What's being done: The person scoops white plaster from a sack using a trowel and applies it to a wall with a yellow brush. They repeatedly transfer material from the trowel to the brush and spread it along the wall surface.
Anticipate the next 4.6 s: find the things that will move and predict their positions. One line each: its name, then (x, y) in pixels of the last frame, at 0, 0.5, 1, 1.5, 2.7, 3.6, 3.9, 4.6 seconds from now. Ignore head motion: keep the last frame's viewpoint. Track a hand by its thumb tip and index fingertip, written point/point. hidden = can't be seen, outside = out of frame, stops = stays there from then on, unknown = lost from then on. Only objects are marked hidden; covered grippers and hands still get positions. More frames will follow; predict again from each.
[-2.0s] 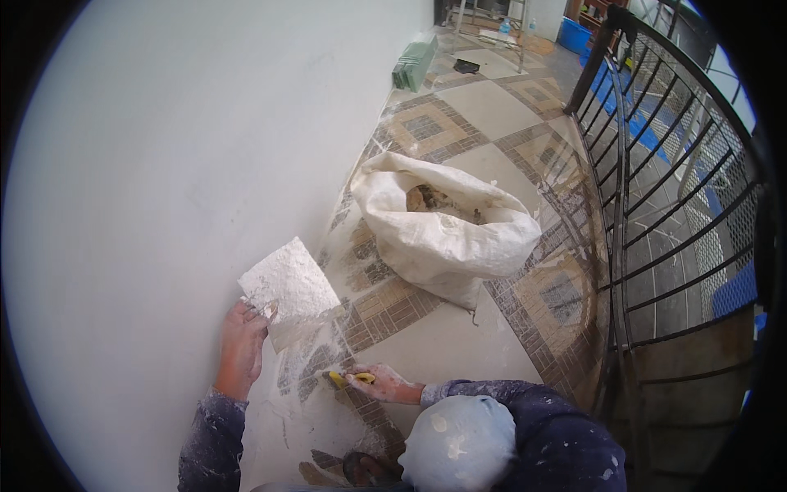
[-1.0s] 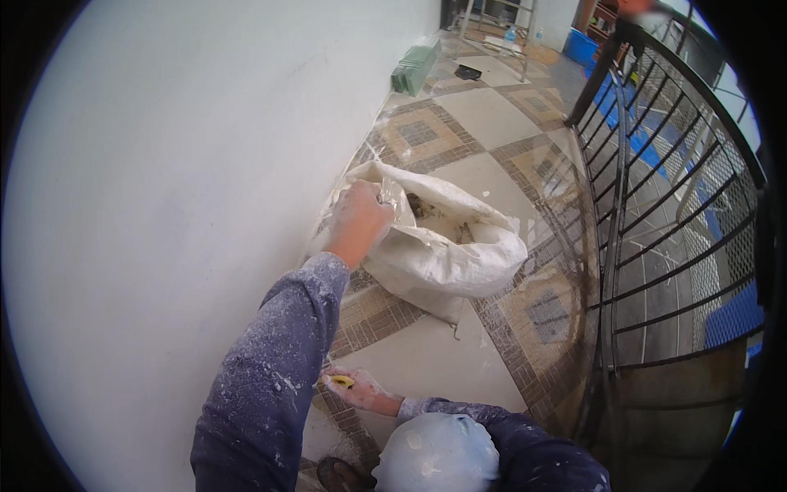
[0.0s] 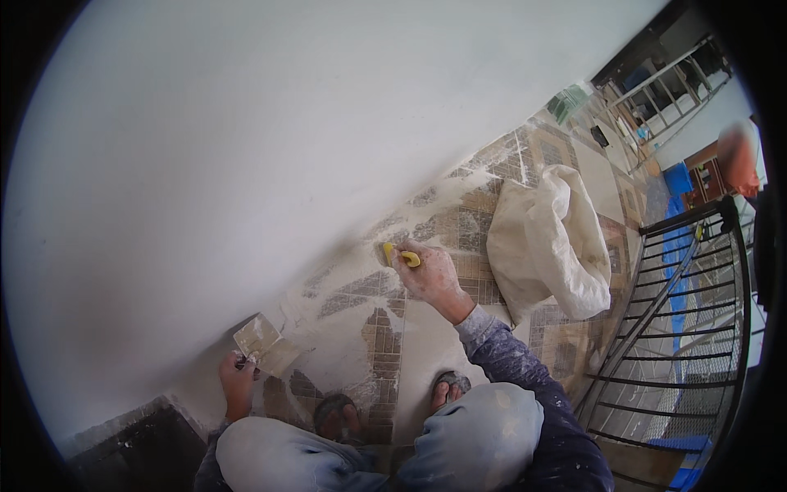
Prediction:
wide metal putty scraper: (257, 338) (258, 349) (246, 353) (234, 360) (223, 372) (223, 373) (221, 375) (235, 357)
yellow-handled paint brush: (395, 255) (375, 285) (458, 259) (489, 173) (437, 206) (493, 164) (449, 202) (401, 225)
left hand: (252, 359)/(251, 358) (253, 367)/(249, 368) (242, 371)/(240, 368) (236, 384)/(231, 378) (224, 392)/(221, 388) (226, 394)/(220, 387) (224, 397)/(219, 389) (236, 383)/(232, 374)
right hand: (391, 259)/(394, 255) (364, 283)/(370, 280) (447, 258)/(451, 253) (481, 171)/(487, 175) (441, 202)/(438, 203) (502, 155)/(494, 160) (455, 199)/(454, 200) (399, 229)/(400, 227)

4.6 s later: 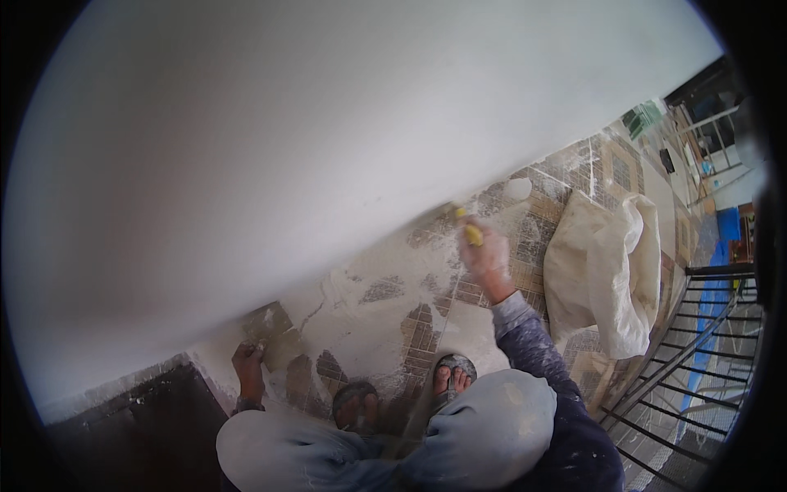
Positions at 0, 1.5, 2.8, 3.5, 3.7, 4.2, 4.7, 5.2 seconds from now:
wide metal putty scraper: (264, 325) (284, 318) (277, 320) (277, 317) (278, 316) (277, 317) (280, 314) (291, 318)
yellow-handled paint brush: (464, 221) (356, 275) (417, 256) (510, 204) (529, 189) (483, 252) (539, 240) (373, 293)
left hand: (261, 351)/(258, 342) (287, 328)/(278, 333) (276, 332)/(272, 332) (278, 333)/(272, 335) (278, 331)/(273, 334) (277, 333)/(272, 336) (279, 330)/(274, 334) (286, 331)/(280, 331)
right hand: (461, 226)/(462, 224) (359, 294)/(356, 282) (410, 261)/(408, 259) (503, 212)/(502, 202) (527, 197)/(527, 195) (476, 272)/(478, 259) (531, 237)/(535, 236) (375, 306)/(376, 300)

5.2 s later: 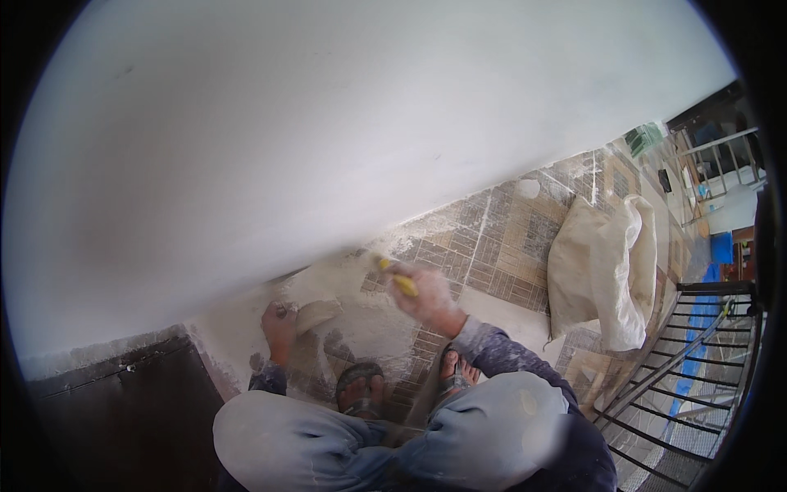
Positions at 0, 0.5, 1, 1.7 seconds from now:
yellow-handled paint brush: (391, 271) (345, 278) (381, 291) (348, 269)
right hand: (392, 283)/(393, 278) (348, 293)/(343, 281) (374, 296)/(382, 291) (347, 285)/(349, 276)

